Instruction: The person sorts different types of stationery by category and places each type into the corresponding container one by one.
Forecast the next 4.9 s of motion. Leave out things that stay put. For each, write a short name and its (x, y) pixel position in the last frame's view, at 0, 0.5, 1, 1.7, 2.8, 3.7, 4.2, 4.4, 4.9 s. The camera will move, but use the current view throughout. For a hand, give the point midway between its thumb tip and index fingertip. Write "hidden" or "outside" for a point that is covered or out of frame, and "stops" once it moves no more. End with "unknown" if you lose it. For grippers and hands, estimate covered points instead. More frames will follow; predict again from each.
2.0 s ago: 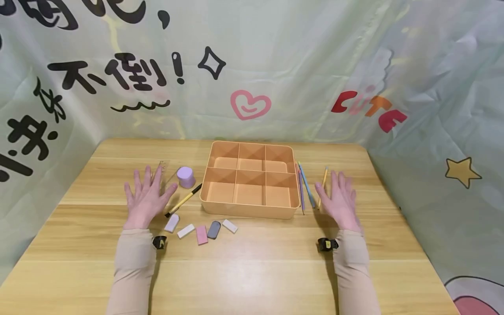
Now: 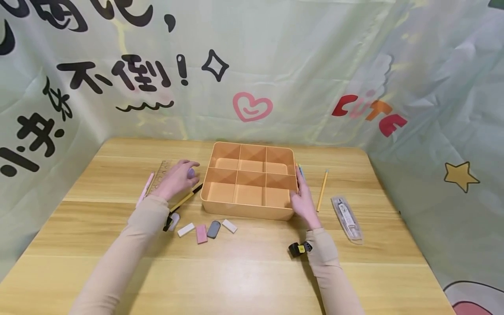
purple pencil sharpener: (190, 174) (190, 175) (189, 172) (200, 152) (225, 153) (230, 158) stops
left hand: (202, 172) (198, 175) (195, 170) (205, 149) (231, 150) (236, 161) stops

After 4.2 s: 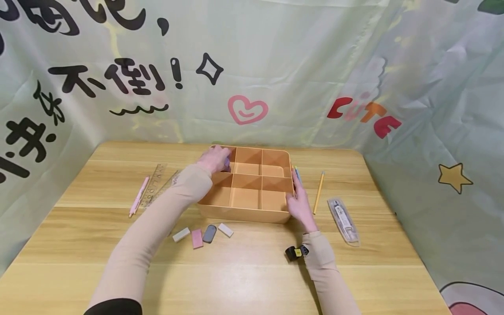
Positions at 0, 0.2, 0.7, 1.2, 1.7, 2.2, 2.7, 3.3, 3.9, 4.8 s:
left hand: (231, 166) (229, 166) (230, 166) (234, 159) (205, 163) (174, 202) (173, 210) (175, 211) (174, 211) (171, 207)

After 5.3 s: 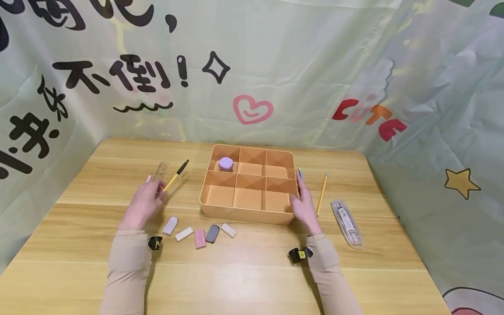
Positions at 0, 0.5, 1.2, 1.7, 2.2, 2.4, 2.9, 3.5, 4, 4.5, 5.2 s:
yellow and black pen: (174, 179) (162, 157) (174, 153) (190, 169) (209, 184) (214, 186) (216, 189) (214, 194) stops
left hand: (168, 192) (158, 170) (163, 160) (181, 172) (211, 185) (215, 189) (218, 192) (214, 199) (212, 200) (201, 189) (146, 196)

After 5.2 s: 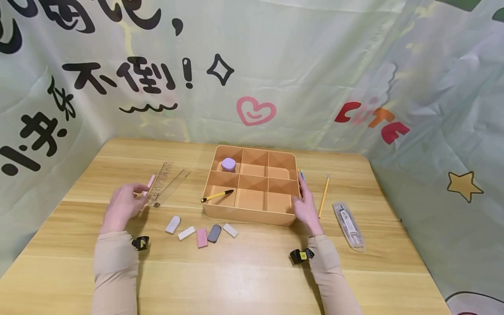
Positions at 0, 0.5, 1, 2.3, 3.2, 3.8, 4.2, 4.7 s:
pink pen: (148, 186) (147, 191) (146, 192) (145, 176) (160, 163) (187, 171) (202, 178) (210, 185)
left hand: (150, 195) (147, 198) (143, 198) (146, 189) (156, 170) (180, 173) (199, 179) (212, 185)

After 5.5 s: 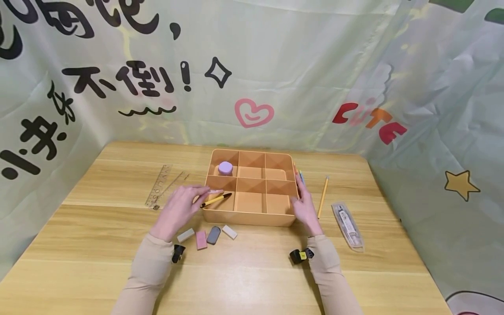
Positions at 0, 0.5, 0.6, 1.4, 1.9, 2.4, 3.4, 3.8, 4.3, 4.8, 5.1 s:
right hand: (299, 185) (299, 185) (299, 185) (298, 185) (299, 185) (298, 185) (297, 182) (310, 174) (336, 176) (334, 183) (334, 185)

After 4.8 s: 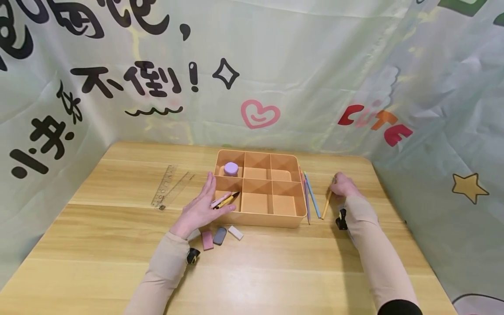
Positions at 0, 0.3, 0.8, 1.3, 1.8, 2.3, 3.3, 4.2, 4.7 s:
yellow pencil: (328, 199) (328, 199) (330, 201) (333, 199) (334, 183) (329, 162) (290, 157) (291, 160) (290, 164)
right hand: (339, 184) (339, 187) (336, 188) (340, 179) (348, 158) (344, 138) (301, 138) (300, 148) (315, 159)

